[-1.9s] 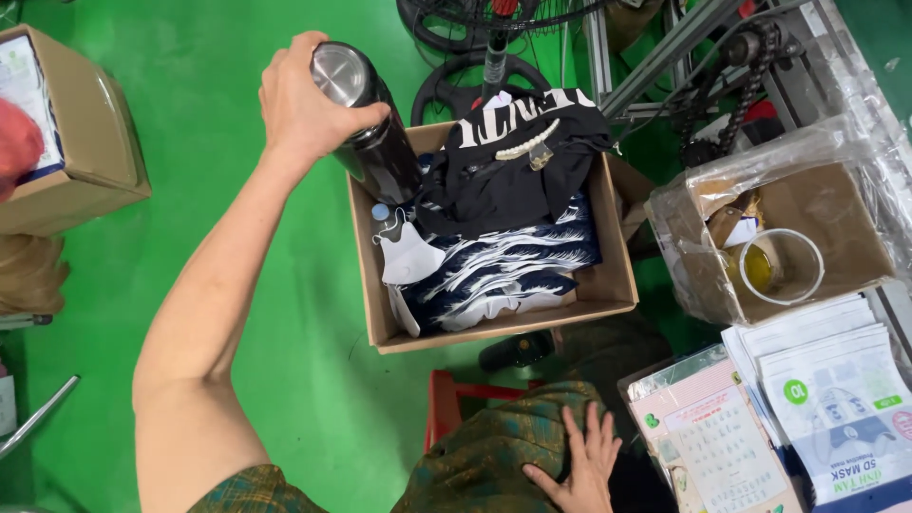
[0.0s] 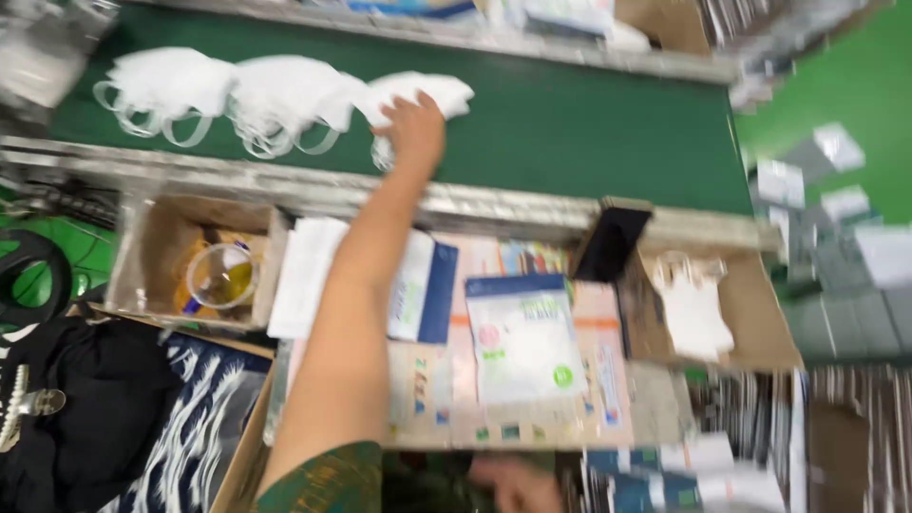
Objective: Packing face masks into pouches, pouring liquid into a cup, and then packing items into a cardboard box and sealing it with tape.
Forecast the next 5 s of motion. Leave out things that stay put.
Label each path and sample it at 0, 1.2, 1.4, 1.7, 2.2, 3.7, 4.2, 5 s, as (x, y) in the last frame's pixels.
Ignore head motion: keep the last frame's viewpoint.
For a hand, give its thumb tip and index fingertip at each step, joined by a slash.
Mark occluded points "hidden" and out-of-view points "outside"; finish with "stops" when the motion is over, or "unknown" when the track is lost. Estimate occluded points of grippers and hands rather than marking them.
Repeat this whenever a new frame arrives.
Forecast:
stack of white face masks: (413, 105) (611, 400) (525, 399) (470, 413) (487, 439) (524, 343) hidden hidden
white and blue mask pouch: (406, 288) (406, 288) (406, 288) (406, 288) (406, 288) (467, 322) (513, 436) (563, 347)
left hand: (427, 118)/(415, 94) (445, 453)/(462, 420) (480, 483)/(474, 405) (463, 446)/(456, 412) (476, 460)/(473, 423) (515, 364)/(513, 315) (535, 415)/(535, 384) (537, 298)/(539, 299)

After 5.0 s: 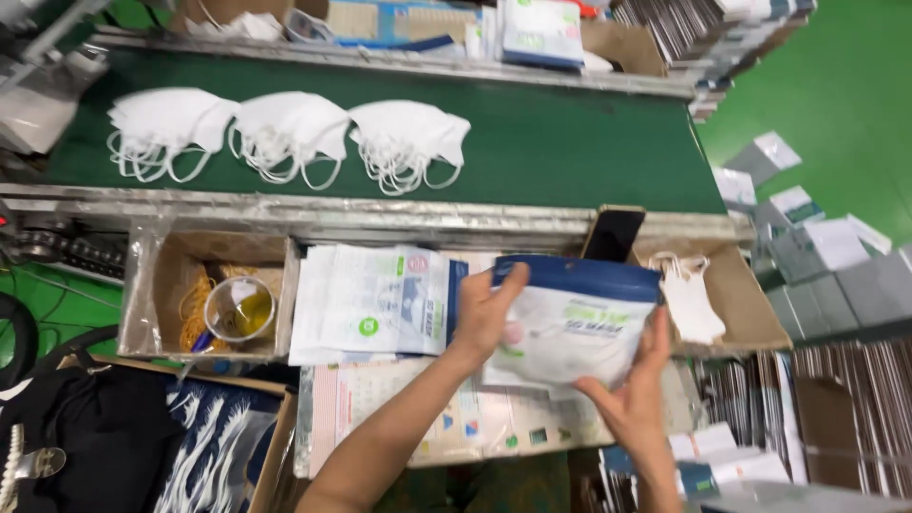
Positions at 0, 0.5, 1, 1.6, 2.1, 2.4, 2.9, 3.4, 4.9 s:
stack of white face masks: (409, 140) (419, 121) (433, 157) (632, 472) (503, 367) (485, 439) (490, 452) (585, 383) hidden
white and blue mask pouch: (570, 325) (572, 298) (586, 337) (573, 324) stops
white and blue mask pouch: (403, 302) (403, 302) (403, 302) (403, 302) (403, 302) (403, 302) (403, 302) (403, 305) (512, 426)
left hand: (539, 283)/(540, 285) (463, 150)/(413, 98) (415, 174)/(422, 151) (495, 409)/(490, 328) (492, 420)/(485, 362) (465, 426)/(462, 383) (489, 466)/(493, 405) (474, 315)/(456, 302) (534, 421)/(535, 384)
right hand: (576, 369)/(648, 309) (580, 319)/(616, 279) (636, 340)/(657, 315) (607, 403)/(603, 350) (515, 374)/(543, 343) (499, 411)/(527, 358) (477, 430)/(483, 367) (552, 386)/(577, 354) (554, 422)/(547, 402)

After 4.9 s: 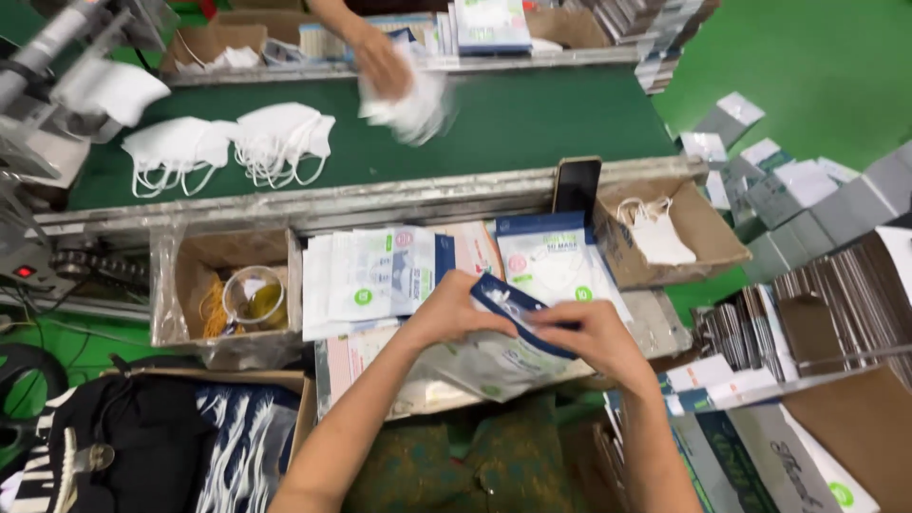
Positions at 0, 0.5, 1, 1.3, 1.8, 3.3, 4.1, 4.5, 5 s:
stack of white face masks: (282, 140) (282, 140) (282, 140) (282, 140) (282, 140) (578, 290) (499, 365) (503, 346) (544, 321)
white and blue mask pouch: (499, 346) (511, 345) (529, 325) (527, 322) (528, 257) (544, 260) stops
left hand: (516, 337)/(515, 309) (523, 319)/(521, 313) (542, 306)/(535, 301) (543, 299)/(539, 294) (495, 207)/(481, 176) (452, 326)/(459, 305) (491, 373)/(476, 325) (500, 374)/(496, 331) (442, 277)/(439, 273)
right hand: (537, 342)/(530, 326) (534, 329)/(548, 322) (550, 314)/(563, 309) (551, 308)/(564, 302) (535, 275)/(579, 225) (569, 301)/(578, 281) (504, 365)/(508, 333) (495, 371)/(505, 315) (521, 341)/(523, 331)

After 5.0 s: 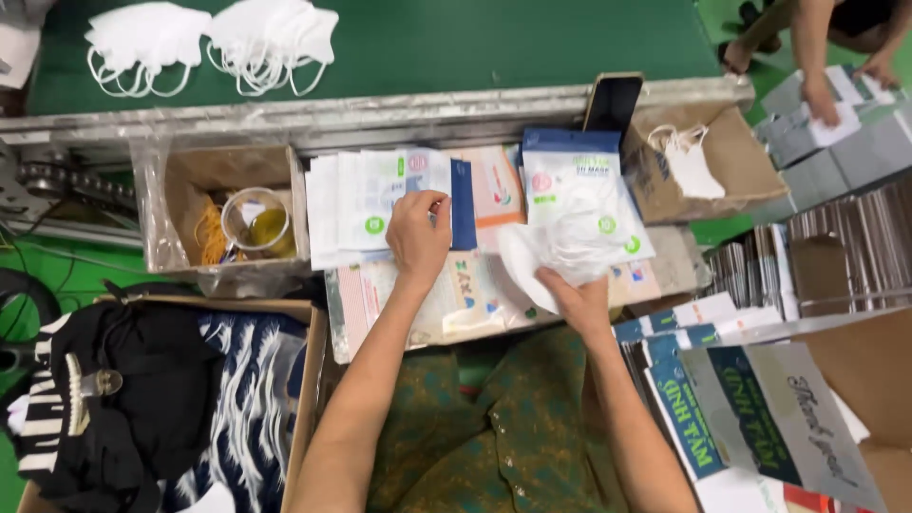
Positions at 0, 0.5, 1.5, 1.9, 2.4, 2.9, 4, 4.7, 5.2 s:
stack of white face masks: (563, 254) (560, 246) (493, 280) (511, 312) hidden hidden hidden hidden hidden
stack of white face masks: (271, 40) (271, 40) (271, 40) (271, 40) (271, 40) (271, 40) (472, 63) (617, 261) (536, 315)
white and blue mask pouch: (406, 202) (429, 208) (500, 312) (513, 332) (508, 332) (477, 313) (581, 188) stops
left hand: (460, 204)/(457, 200) (478, 217)/(475, 216) (501, 304)/(502, 267) (514, 363)/(508, 255) (522, 332)/(525, 311) (461, 267)/(466, 263) (446, 78)/(450, 69) (520, 320)/(519, 260) (509, 323)/(499, 271)
right hand: (540, 274)/(542, 264) (540, 264)/(550, 243) (524, 326)/(521, 311) (544, 352)/(530, 325) (549, 342)/(543, 313) (523, 320)/(579, 252) (611, 175)/(646, 127) (615, 259)/(636, 238) (526, 311)/(536, 269)

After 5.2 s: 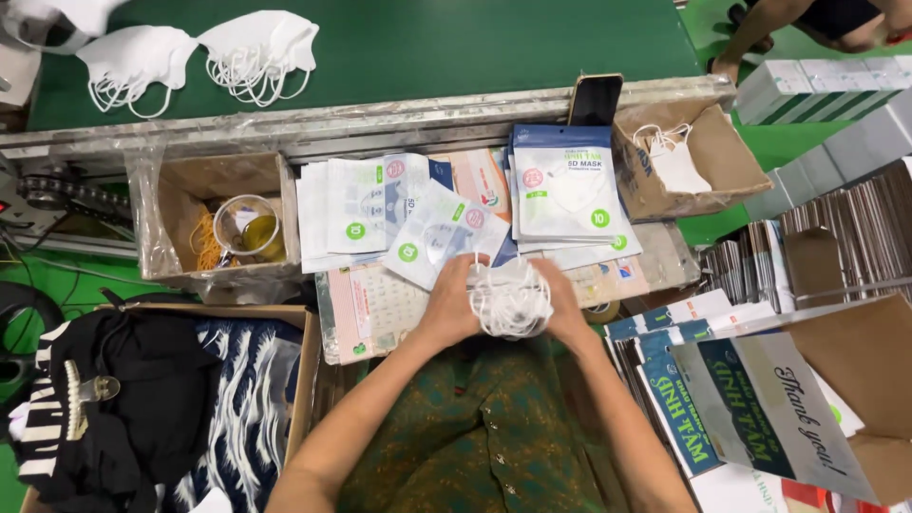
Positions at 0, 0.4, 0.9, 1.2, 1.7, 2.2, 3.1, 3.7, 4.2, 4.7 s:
stack of white face masks: (510, 296) (512, 318) (612, 260) (585, 277) (540, 275) (530, 295) hidden hidden hidden hidden
white and blue mask pouch: (564, 182) (564, 182) (564, 182) (564, 182) (564, 182) (564, 182) (564, 182) hidden hidden (563, 245)
white and blue mask pouch: (446, 239) (446, 239) (450, 248) (432, 249) (419, 260) (439, 262) (519, 303) (562, 181) (559, 188) (564, 260)
left hand: (496, 315)/(485, 264) (503, 332)/(507, 298) (505, 266)/(489, 254) (481, 270)/(471, 262) (474, 288)/(471, 280) (471, 287)/(456, 241) (523, 299)/(524, 287) (524, 142)/(507, 147) (547, 194)/(511, 153) (549, 295)/(496, 187)
right hand: (514, 304)/(522, 263) (498, 314)/(502, 272) (575, 287)/(602, 259) (554, 304)/(585, 269) (491, 295)/(504, 271) (485, 304)/(481, 278) (546, 304)/(551, 286) (577, 181)/(618, 159) (575, 201)/(598, 179) (547, 293)/(579, 242)

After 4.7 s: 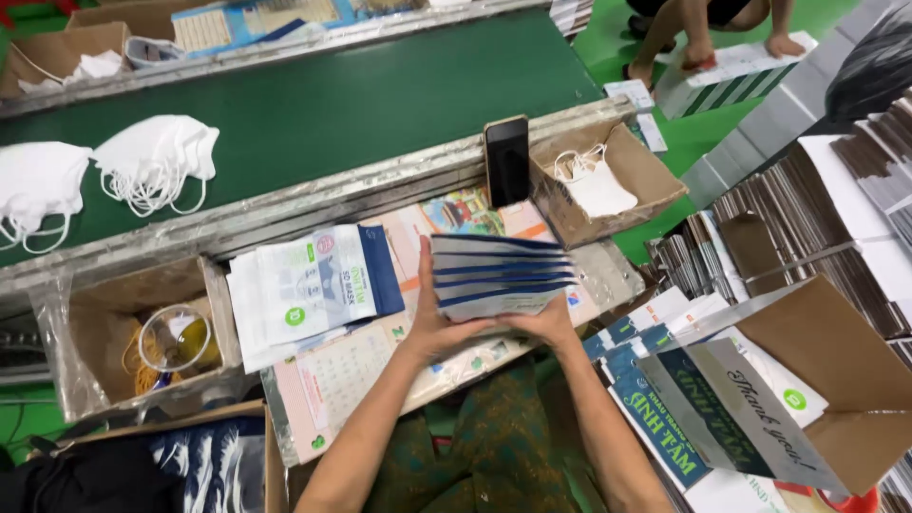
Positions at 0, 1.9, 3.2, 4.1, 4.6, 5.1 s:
stack of white face masks: (43, 188) (43, 188) (70, 149) (530, 279) (501, 244) (496, 303)
left hand: (495, 335)/(424, 240) (309, 177)/(300, 160) (181, 153)/(111, 77) (424, 251)/(430, 233) (499, 305)/(488, 267) (504, 307)/(448, 236)

